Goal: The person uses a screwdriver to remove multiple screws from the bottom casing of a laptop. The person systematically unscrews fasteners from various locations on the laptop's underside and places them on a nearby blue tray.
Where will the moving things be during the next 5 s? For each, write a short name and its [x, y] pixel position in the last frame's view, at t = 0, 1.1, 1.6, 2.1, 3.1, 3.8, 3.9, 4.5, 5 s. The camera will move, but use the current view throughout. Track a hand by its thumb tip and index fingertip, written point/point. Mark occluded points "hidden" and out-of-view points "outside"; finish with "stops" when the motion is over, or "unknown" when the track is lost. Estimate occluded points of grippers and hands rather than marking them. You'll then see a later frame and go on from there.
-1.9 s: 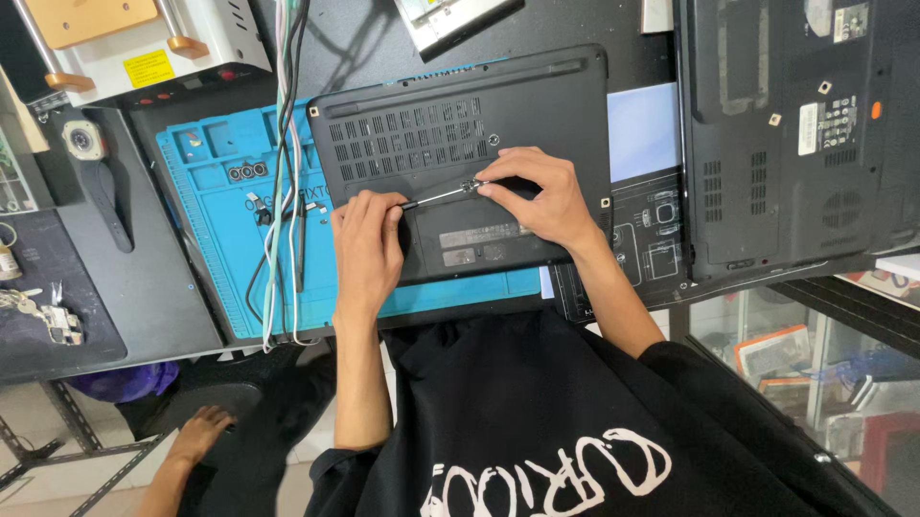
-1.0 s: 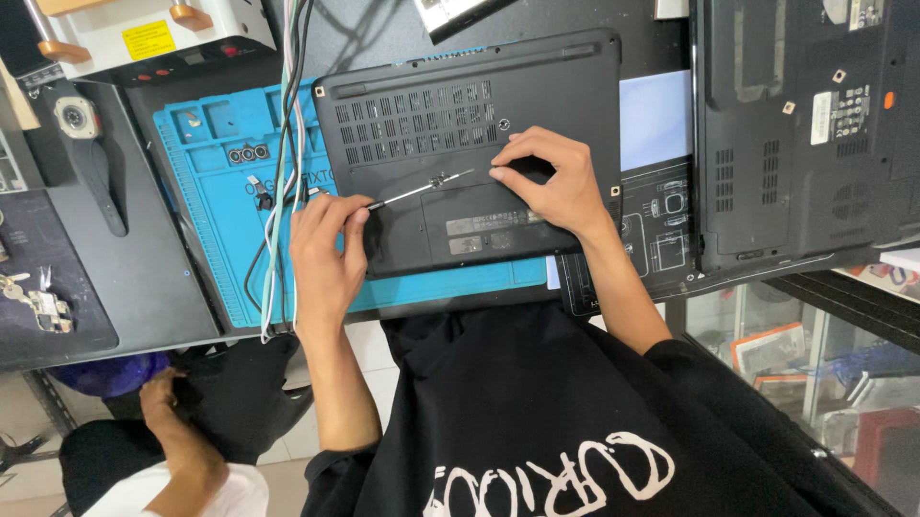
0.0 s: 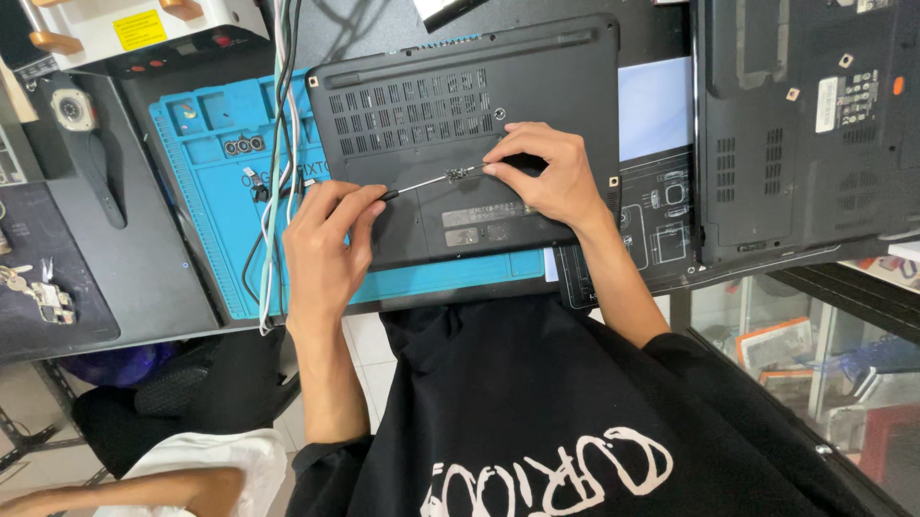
black-handled screwdriver: [391, 194] [362, 167] [390, 160] [394, 160] hidden hidden hidden hidden hidden
left hand: [379, 204]/[378, 189] [333, 180]/[333, 183] [337, 191]/[349, 181] [331, 180]/[333, 168] [344, 184]/[355, 176] [373, 171]/[373, 159] [362, 166]/[360, 156] [357, 168]/[359, 149] [374, 169]/[372, 162]
right hand: [482, 162]/[486, 153] [433, 185]/[425, 158] [431, 187]/[422, 160] [431, 185]/[424, 158] [432, 181]/[426, 154] stops

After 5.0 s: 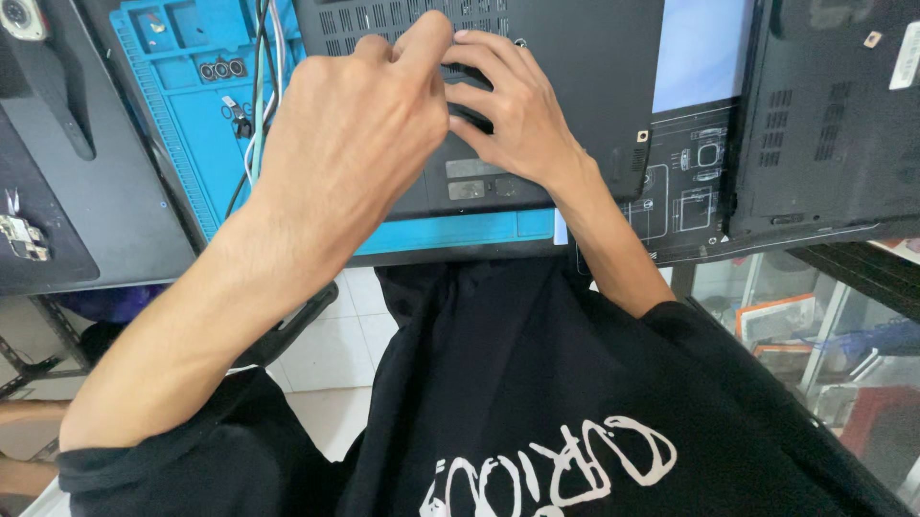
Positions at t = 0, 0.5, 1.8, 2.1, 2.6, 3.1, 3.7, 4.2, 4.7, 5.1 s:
black-handled screwdriver: hidden [396, 89] hidden [345, 91] [342, 151] [349, 167] [359, 176] [361, 182] [364, 181] [348, 176]
left hand: [379, 105]/[377, 95] [320, 95]/[330, 75] [351, 102]/[360, 80] [330, 104]/[293, 112] [324, 155]/[309, 158] [333, 171]/[324, 171] [338, 175]/[333, 184] [338, 178]/[343, 196] [343, 178]/[344, 197] [330, 183]/[324, 188]
right hand: [452, 124]/[444, 96] [449, 125]/[441, 94] [447, 119]/[438, 91] [445, 118]/[439, 67] [464, 121]/[459, 109] [478, 133]/[471, 112] [465, 160]/[462, 137] [466, 166]/[463, 149] [468, 161]/[467, 152] [484, 124]/[487, 115]

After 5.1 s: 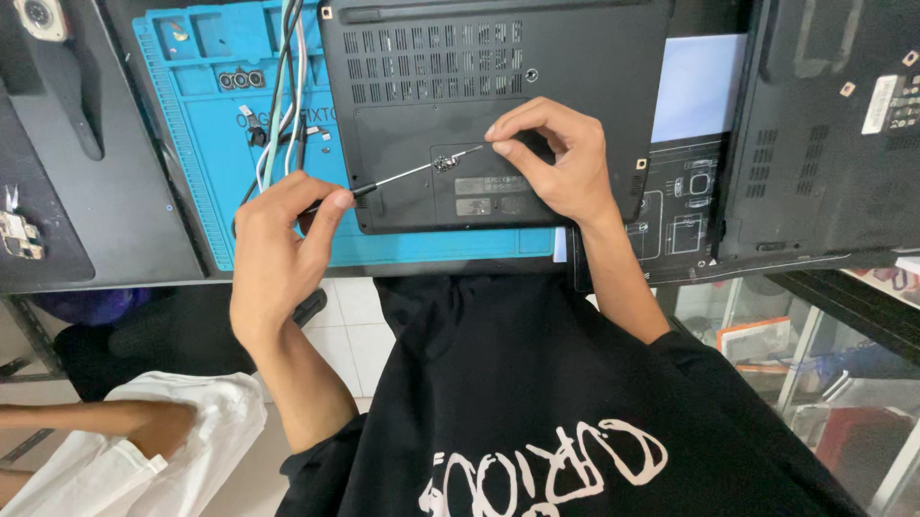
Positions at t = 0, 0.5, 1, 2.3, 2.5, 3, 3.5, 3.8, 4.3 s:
black-handled screwdriver: [367, 188] [370, 187] [375, 187] [383, 146] [383, 129] [414, 117] hidden hidden hidden
left hand: [350, 195]/[342, 199] [354, 192]/[345, 194] [365, 199]/[351, 188] [373, 154]/[348, 158] [373, 137]/[340, 148] [395, 135]/[382, 135] [406, 140]/[395, 121] [398, 139]/[402, 121] [394, 137]/[398, 116]
right hand: [496, 146]/[500, 137] [490, 153]/[494, 145] [486, 157]/[487, 149] [463, 149]/[459, 111] [462, 150]/[462, 122] [463, 148]/[463, 121] [460, 147]/[456, 114] [455, 142]/[447, 106] [457, 144]/[449, 116]

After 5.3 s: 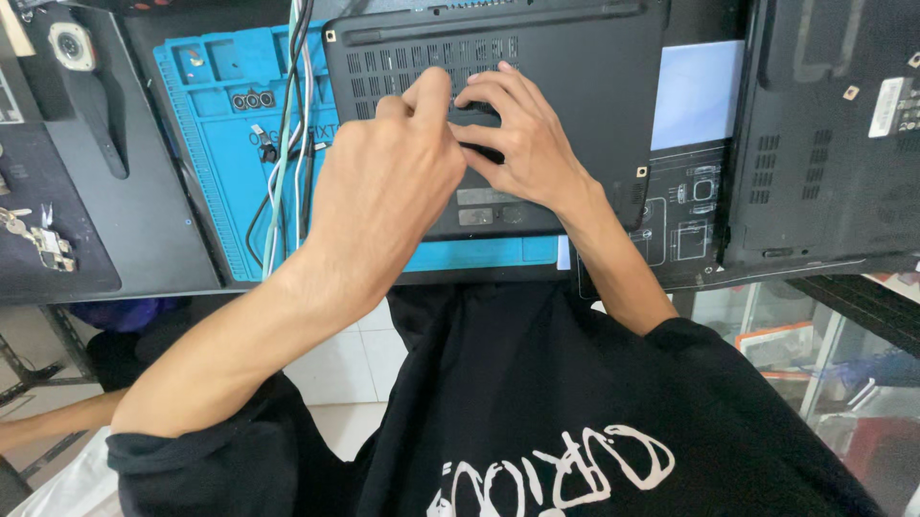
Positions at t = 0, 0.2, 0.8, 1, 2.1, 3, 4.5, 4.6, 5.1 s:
black-handled screwdriver: hidden hidden [379, 142] [382, 153] [380, 160] [377, 165] [370, 173] stops
left hand: [407, 151]/[399, 140] [400, 140]/[397, 126] [367, 149]/[343, 152] [368, 161]/[355, 152] [367, 174]/[355, 151] [366, 177]/[355, 159] [359, 186]/[346, 176] [352, 184]/[339, 176] [360, 188]/[345, 175]
right hand: [464, 155]/[455, 133] [463, 155]/[458, 135] [456, 152]/[449, 105] [476, 147]/[477, 123] [483, 154]/[489, 135] [476, 149]/[479, 140] [490, 127]/[489, 120] stops

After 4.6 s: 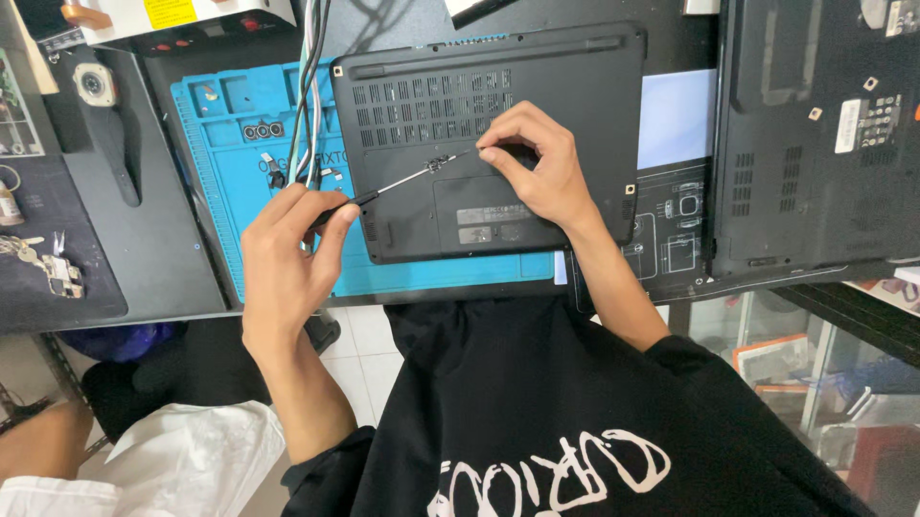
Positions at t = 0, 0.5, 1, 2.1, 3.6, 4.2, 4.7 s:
black-handled screwdriver: [367, 197] [373, 197] [333, 196] [324, 172] hidden hidden [336, 168]
left hand: [356, 207]/[344, 200] [364, 210]/[350, 199] [325, 208]/[308, 207] [320, 191]/[294, 180] [314, 194]/[312, 187] [326, 184]/[309, 182] [329, 183]/[301, 173]
right hand: [484, 152]/[485, 146] [481, 158]/[483, 149] [446, 185]/[440, 149] [417, 207]/[394, 168] [416, 209]/[390, 166] [401, 202]/[374, 151] [397, 202]/[369, 148]

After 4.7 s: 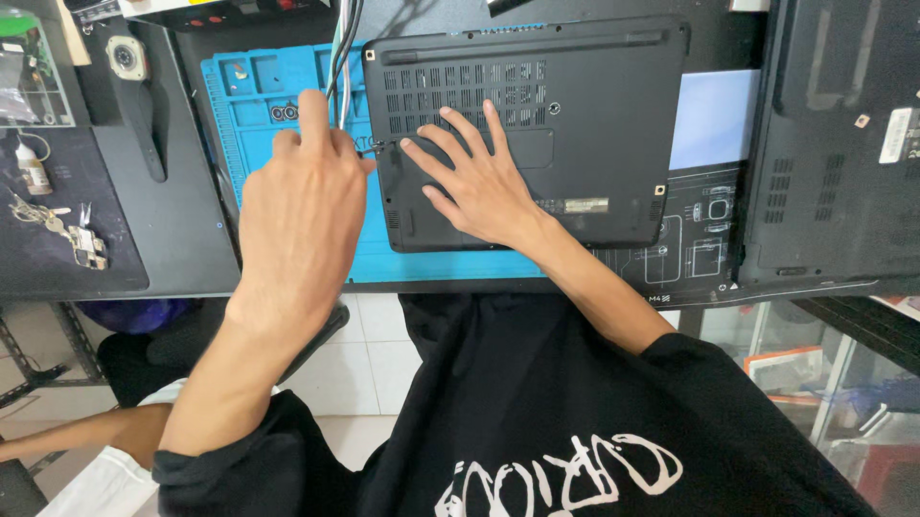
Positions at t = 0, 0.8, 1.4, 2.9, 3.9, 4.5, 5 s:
black-handled screwdriver: [362, 152] [359, 147] [354, 151] [339, 155] [296, 209] [334, 213] [368, 215]
left hand: [354, 167]/[327, 156] [349, 164]/[330, 158] [347, 164]/[321, 158] [329, 160]/[303, 167] [278, 218]/[275, 222] [315, 223]/[313, 222] [347, 217]/[348, 223]

